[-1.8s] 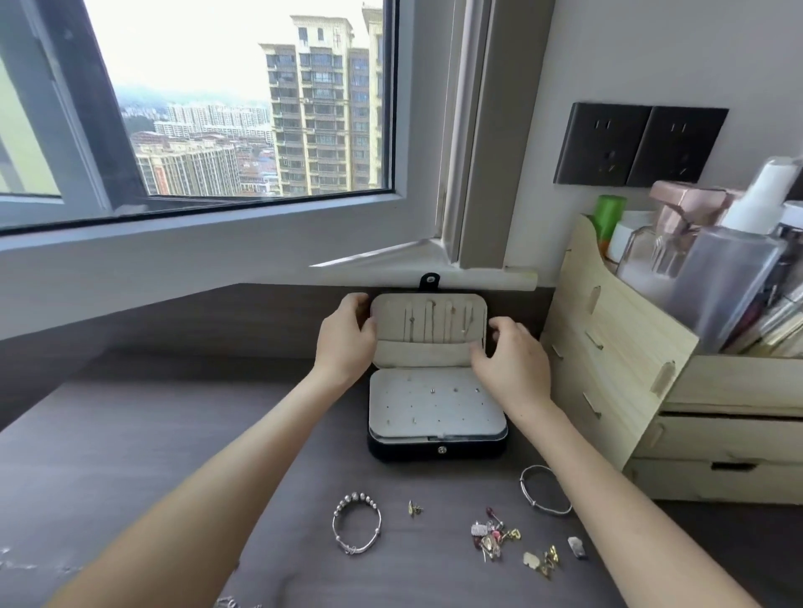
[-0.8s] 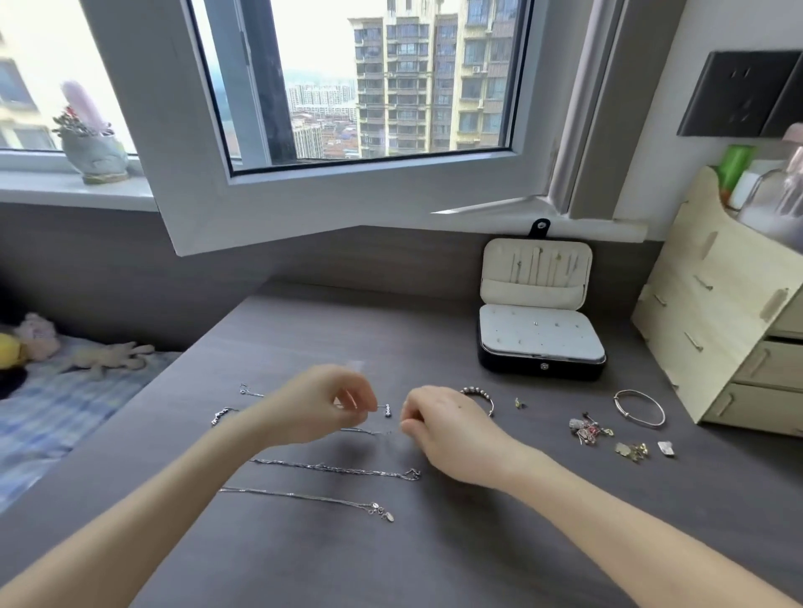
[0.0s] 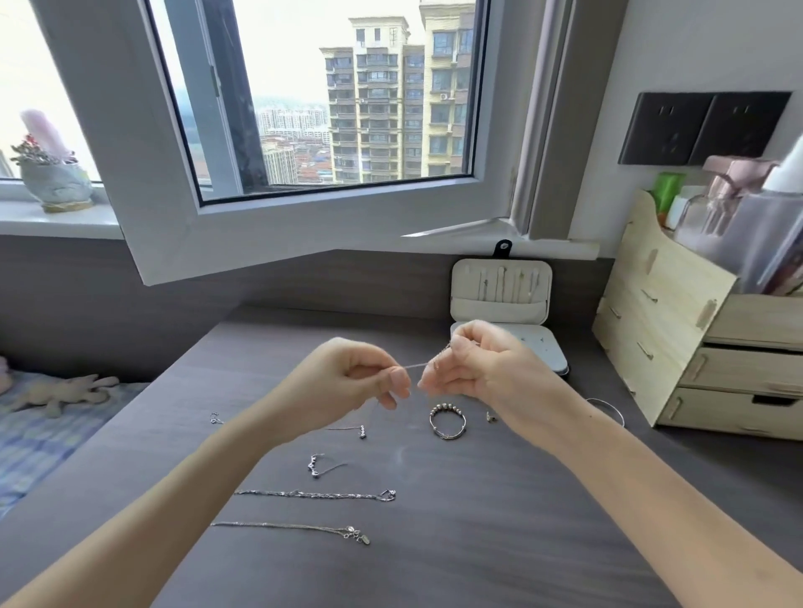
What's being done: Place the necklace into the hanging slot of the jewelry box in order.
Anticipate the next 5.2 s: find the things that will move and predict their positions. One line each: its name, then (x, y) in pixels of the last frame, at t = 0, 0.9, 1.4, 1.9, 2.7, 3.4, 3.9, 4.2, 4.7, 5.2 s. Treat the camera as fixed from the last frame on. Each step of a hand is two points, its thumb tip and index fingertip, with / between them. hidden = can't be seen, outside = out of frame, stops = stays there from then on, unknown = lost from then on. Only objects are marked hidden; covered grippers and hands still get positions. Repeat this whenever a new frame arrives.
thin silver necklace with curved beaded pendant: (412, 369) (497, 290) (477, 232) (473, 244) (462, 257) (471, 258) (468, 271) (468, 276) (464, 281) (468, 285)
left hand: (408, 372)/(408, 392) (475, 251)/(483, 267) (443, 336)/(457, 317) (448, 326)/(458, 314) (463, 258)/(463, 254) (462, 252)/(462, 262) (459, 265)/(449, 275) (452, 280)/(444, 283) (454, 293)/(452, 282) (467, 296)/(456, 288)
right hand: (449, 336)/(448, 353) (467, 196)/(473, 212) (472, 151)/(468, 172) (465, 175)/(461, 191) (463, 241)/(460, 255) (481, 259)/(477, 261) (480, 266)/(478, 278) (480, 278)/(482, 290) (478, 272)/(463, 266) (486, 292)/(466, 282)

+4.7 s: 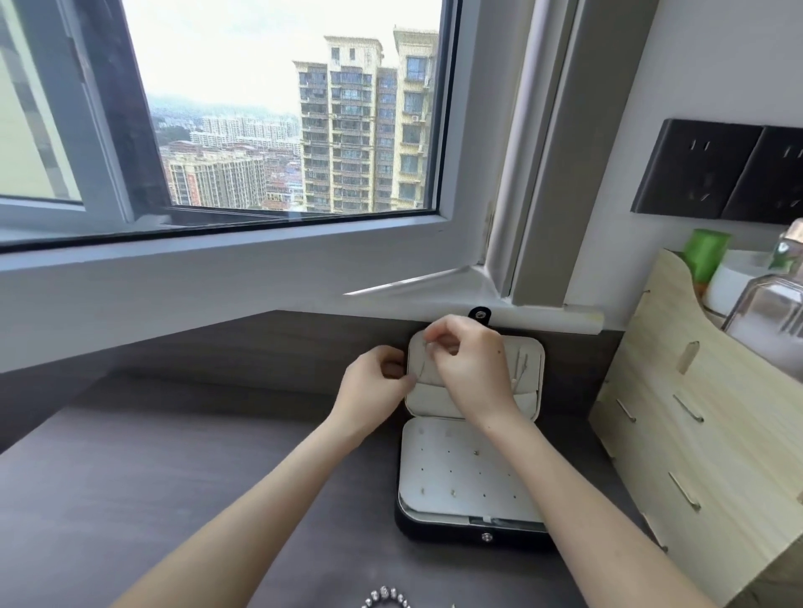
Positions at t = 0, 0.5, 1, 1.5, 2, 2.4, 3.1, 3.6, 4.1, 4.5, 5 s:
left hand: (410, 373)/(408, 354) (427, 376)/(413, 363) (416, 389)/(412, 365) (420, 359)/(412, 372) (399, 330)/(410, 366) (397, 329)/(408, 366) (398, 328)/(412, 362) (361, 388)/(367, 393) (184, 531)/(187, 538) outside outside
right hand: (443, 348)/(422, 339) (453, 377)/(426, 360) (439, 381)/(432, 383) (423, 371)/(433, 378) (414, 393)/(410, 389) (412, 378)/(411, 380) (434, 387)/(417, 371) (384, 462)/(386, 467) outside outside outside

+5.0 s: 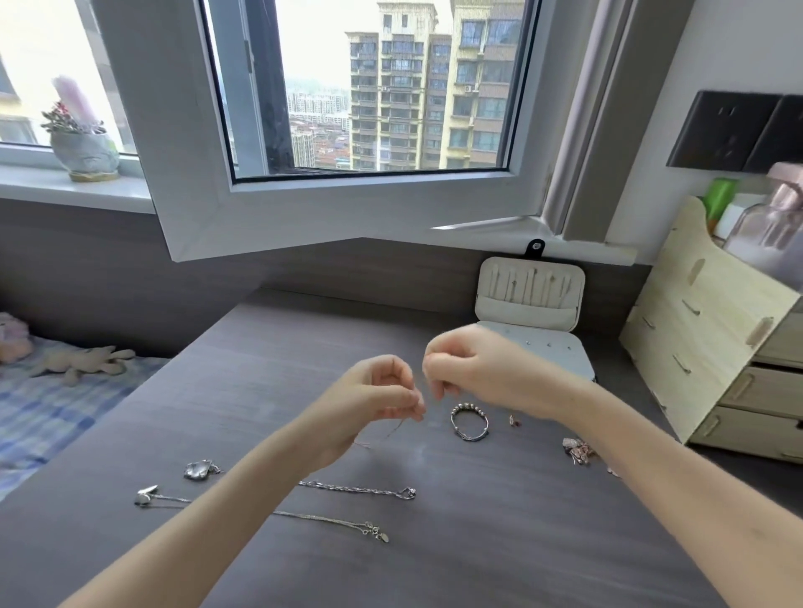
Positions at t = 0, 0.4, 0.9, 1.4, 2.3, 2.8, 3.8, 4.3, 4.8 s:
fine silver necklace with small pendant: (399, 425) (441, 339) (513, 452) (540, 450) (549, 288) (555, 260) (533, 259) (526, 276) (532, 279)
left hand: (419, 402)/(412, 388) (413, 395)/(420, 386) (420, 350)/(410, 350) (569, 369)/(566, 361) (540, 201)/(544, 236) (492, 296)/(511, 295) (513, 318)/(518, 317) (522, 268)/(524, 260) (523, 264)/(520, 277)
right hand: (427, 364)/(434, 393) (482, 290)/(497, 311) (558, 452)/(571, 482) (545, 429)/(521, 410) (558, 206)/(566, 234) (553, 182)/(556, 205) (537, 205)/(539, 221) (526, 257)/(527, 270) (538, 270)/(536, 282)

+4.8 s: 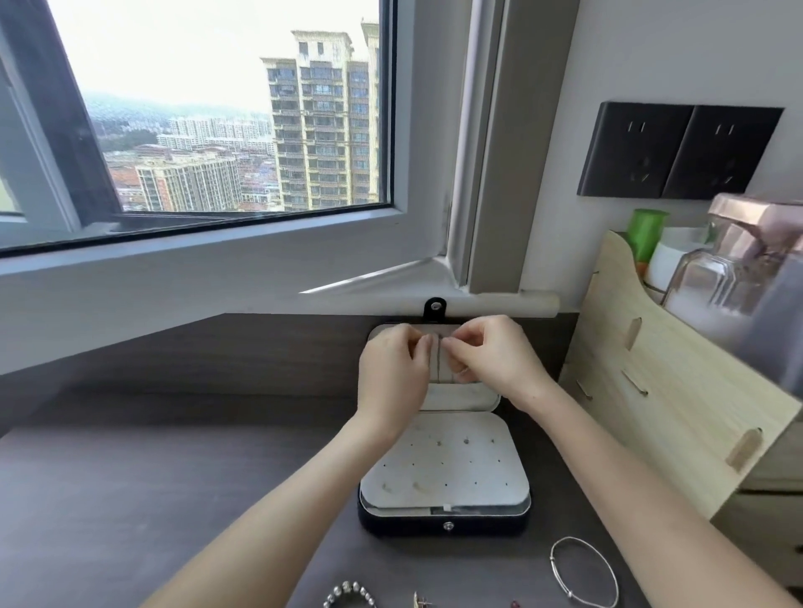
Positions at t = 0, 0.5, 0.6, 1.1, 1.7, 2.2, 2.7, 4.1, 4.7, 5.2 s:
twisted silver necklace with round pendant: outside outside outside outside outside outside outside (484, 410) (417, 302) (410, 297)
left hand: (424, 330)/(422, 347) (418, 337)/(412, 354) (420, 336)/(412, 356) (413, 354)/(407, 351) (236, 577)/(231, 600) outside outside (359, 363)/(385, 365) (386, 409)/(395, 409) (381, 410)/(399, 410)
right hand: (444, 336)/(443, 352) (453, 337)/(458, 359) (451, 342)/(457, 365) (471, 354)/(456, 334) outside outside outside (428, 104)/(432, 164) (401, 140)/(403, 170) (397, 172)/(398, 197)

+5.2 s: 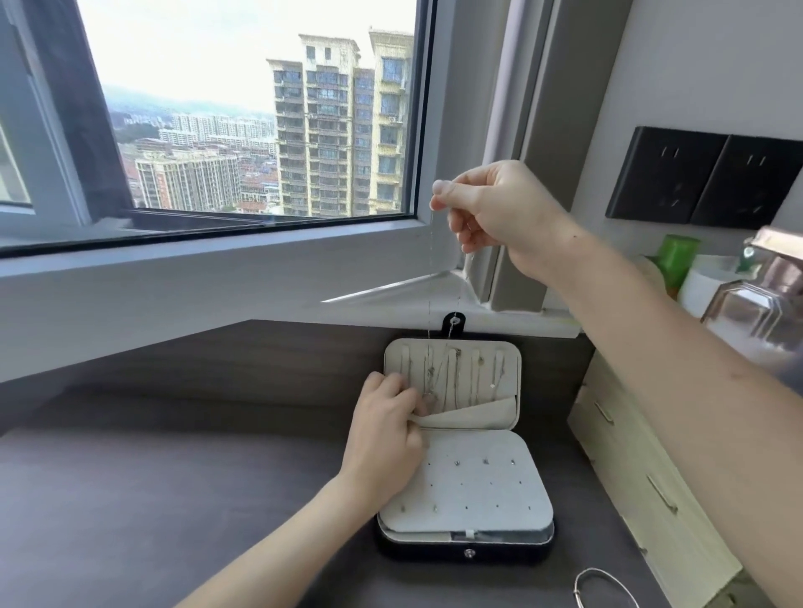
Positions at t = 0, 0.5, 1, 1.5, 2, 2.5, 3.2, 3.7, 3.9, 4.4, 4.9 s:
twisted silver necklace with round pendant: (439, 313) (432, 355) (426, 362) (433, 369) (431, 366) (428, 373) (434, 381) hidden hidden hidden hidden
left hand: (398, 426)/(415, 426) (395, 425)/(419, 421) (420, 343)/(422, 338) (418, 349)/(413, 358) (421, 356)/(411, 372) (400, 392)/(404, 393) (359, 394)/(370, 404) outside outside outside outside
right hand: (432, 186)/(430, 211) (423, 268)/(425, 289) (427, 334)/(421, 348) (447, 354)/(443, 365) (446, 347)/(449, 372) (457, 359)/(441, 341) (387, 474)/(381, 475) outside outside outside outside

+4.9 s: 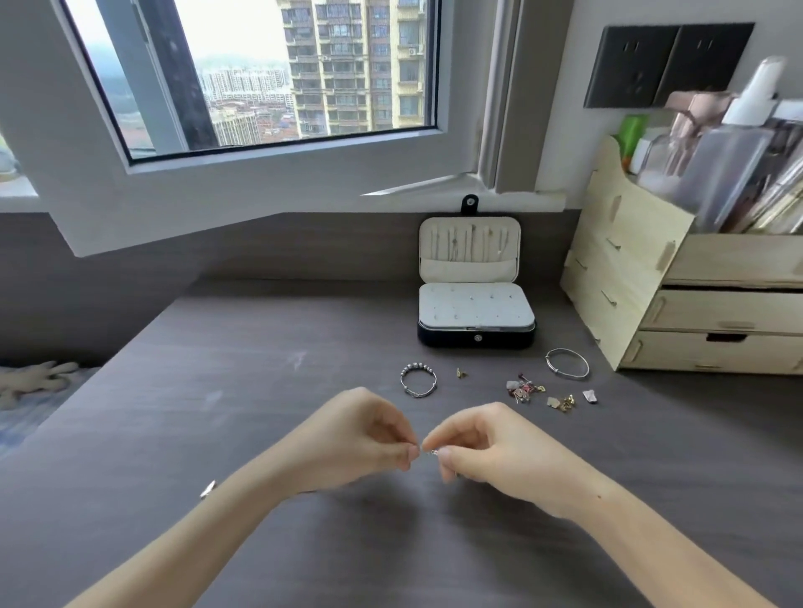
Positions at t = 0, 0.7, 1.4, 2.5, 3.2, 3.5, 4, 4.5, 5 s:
silver necklace with angular pendant: (424, 453) (385, 470) (381, 474) (481, 342) (549, 240) (520, 179) (519, 172) (516, 187) (509, 208)
left hand: (419, 449)/(420, 458) (441, 452)/(439, 456) (436, 426)/(433, 438) (477, 275)/(469, 286) (480, 253)/(491, 255) (465, 247)/(485, 246) (483, 289)/(490, 280) (488, 274)/(495, 265) (491, 274)/(501, 261)
right hand: (437, 451)/(418, 450) (440, 440)/(452, 460) (450, 409)/(489, 448) (486, 290)/(483, 303) (510, 106)/(512, 151) (522, 62)/(518, 91) (527, 102)/(519, 105) (524, 130)/(517, 131) (519, 158)/(512, 160)

